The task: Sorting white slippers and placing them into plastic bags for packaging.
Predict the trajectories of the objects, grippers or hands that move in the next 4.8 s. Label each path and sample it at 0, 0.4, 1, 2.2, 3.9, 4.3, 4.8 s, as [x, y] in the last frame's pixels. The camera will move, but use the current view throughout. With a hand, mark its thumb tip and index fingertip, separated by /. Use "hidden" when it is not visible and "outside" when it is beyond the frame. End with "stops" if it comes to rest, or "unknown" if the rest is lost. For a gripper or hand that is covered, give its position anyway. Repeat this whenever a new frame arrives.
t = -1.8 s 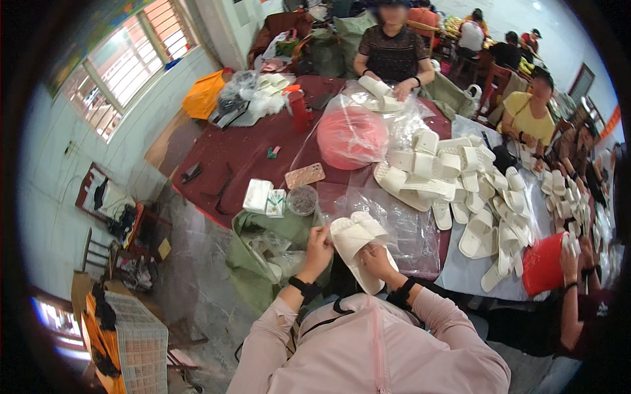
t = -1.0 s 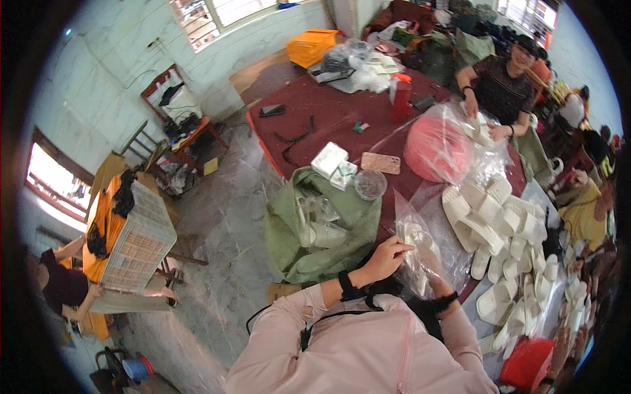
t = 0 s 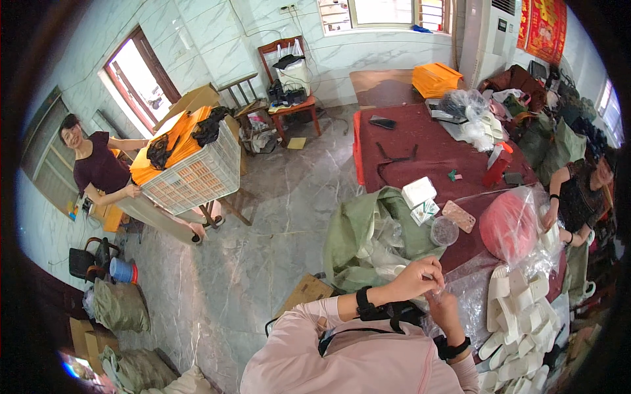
pair of white slippers: [421, 299] [407, 291] [407, 246] [372, 248] [381, 248] stops
clear plastic bag: [428, 294] [415, 290] [416, 252] [384, 245] stops
left hand: [437, 288]/[439, 285] [395, 262]/[397, 248] [351, 269]/[348, 253] [332, 245]/[330, 247] [326, 245]/[329, 257] [317, 233]/[323, 241] [332, 228]/[329, 237]
right hand: [424, 299]/[429, 292] [437, 303]/[438, 298] [440, 271]/[437, 265] [403, 256]/[408, 250] [402, 309]/[403, 304] [402, 303]/[404, 300] [405, 301]/[407, 299]

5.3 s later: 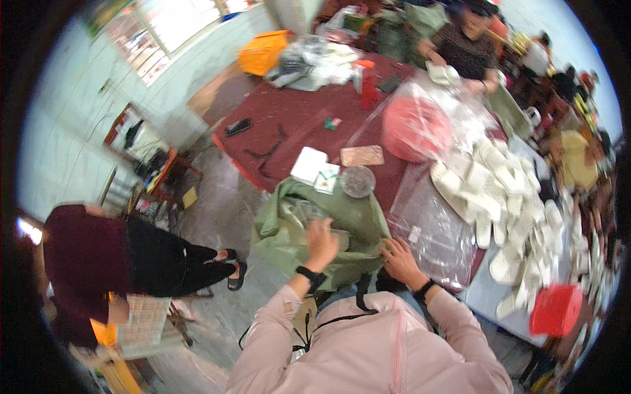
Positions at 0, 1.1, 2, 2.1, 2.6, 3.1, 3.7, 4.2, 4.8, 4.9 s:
left hand: [334, 235]/[331, 220] [418, 250]/[416, 240] [429, 250]/[428, 242] [427, 251]/[426, 243] [509, 195]/[516, 192] unknown
right hand: [389, 262]/[385, 249] [442, 251]/[442, 235] [441, 264]/[441, 248] [440, 265]/[440, 251] [441, 269]/[442, 255] [444, 267]/[444, 251] [444, 267]/[444, 251] [441, 270]/[442, 253] [437, 268]/[437, 256] [436, 269]/[437, 256]

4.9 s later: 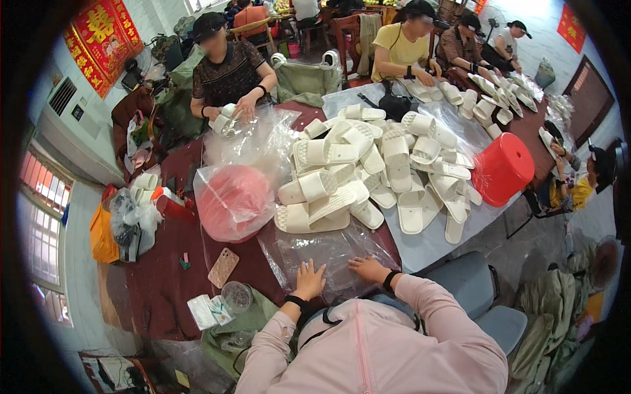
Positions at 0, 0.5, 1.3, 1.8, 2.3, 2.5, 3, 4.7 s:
white slipper: [337, 201] [337, 201] [344, 184] [364, 180] [366, 158] [359, 151] [325, 181] [307, 274]
left hand: [324, 280]/[324, 265] [326, 283]/[325, 270] [335, 267]/[337, 261] [341, 254]/[333, 233] [355, 253]/[347, 232] [346, 276]/[336, 261] [335, 255]/[315, 246] [300, 278]/[301, 279]
right hand: [360, 275]/[349, 267] [344, 245]/[341, 232] [339, 197]/[340, 199] [365, 191]/[362, 192] [385, 169]/[381, 172] [384, 160]/[381, 163] [392, 183]/[376, 182] [333, 249]/[337, 242]

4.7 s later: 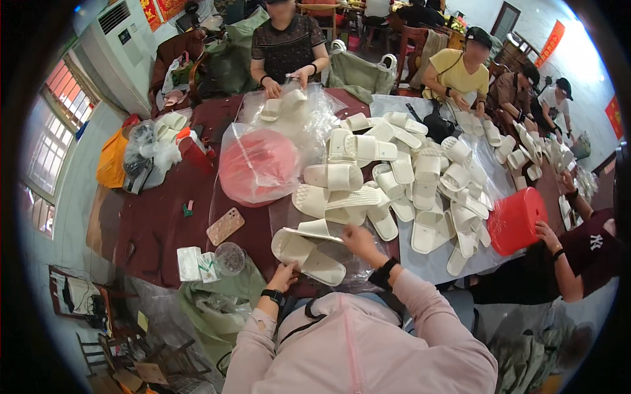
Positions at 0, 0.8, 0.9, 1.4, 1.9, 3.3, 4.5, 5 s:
white slipper: [308, 258] [316, 266] [311, 265] [305, 257] [307, 258] [311, 261] [323, 262] [308, 261]
white slipper: [317, 231] [313, 245] [313, 247] [312, 239] [317, 237] [317, 244] [327, 240] [312, 242]
white slipper: [328, 205] [323, 208] [323, 206] [341, 212] [333, 209] [347, 200] [346, 189] [355, 150]
white slipper: [333, 177] [333, 177] [333, 177] [333, 177] [333, 177] [344, 159] [345, 143] [345, 143]
left hand: [298, 260]/[297, 261] [308, 257]/[297, 262] [303, 264]/[301, 267] [293, 268]/[294, 269] [300, 257]/[298, 260] [298, 259]/[282, 265] [344, 236]/[334, 233] [300, 258]/[299, 263]
right hand: [341, 242]/[346, 236] [338, 203]/[334, 197] [332, 205]/[333, 204] [392, 165]/[394, 156] [367, 234]/[366, 222] [335, 190]/[351, 166] [340, 190]/[339, 183] [369, 139]/[373, 133]

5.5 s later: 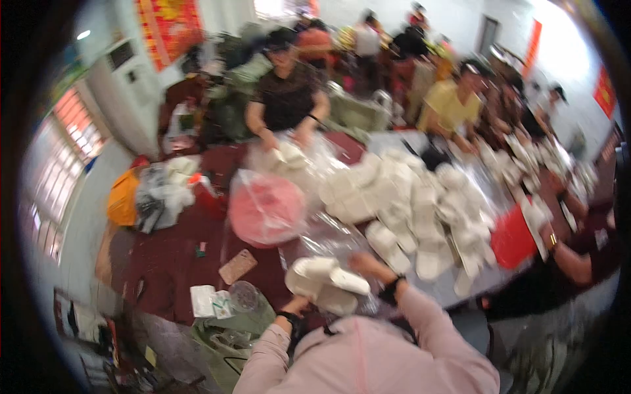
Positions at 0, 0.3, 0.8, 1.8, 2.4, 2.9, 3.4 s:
white slipper: [321, 293] [333, 294] [333, 280] [348, 274] [348, 274] [365, 277] [371, 312]
white slipper: [330, 274] [340, 270] [343, 254] [362, 250] [376, 259] [373, 264] [376, 305]
clear plastic bag: [330, 251] [330, 251] [330, 251] [330, 251] [330, 251] [330, 251] [345, 269]
left hand: [323, 294]/[318, 294] [330, 292]/[329, 295] [339, 283]/[319, 275] [327, 308]/[330, 292] [328, 307]/[332, 291] [328, 300]/[329, 290] [333, 285]/[336, 283]
right hand: [359, 265]/[359, 261] [350, 293]/[351, 280] [362, 275]/[361, 264] [381, 280]/[379, 265] [360, 285]/[358, 273] [380, 274]/[375, 267] [386, 316]/[376, 308]

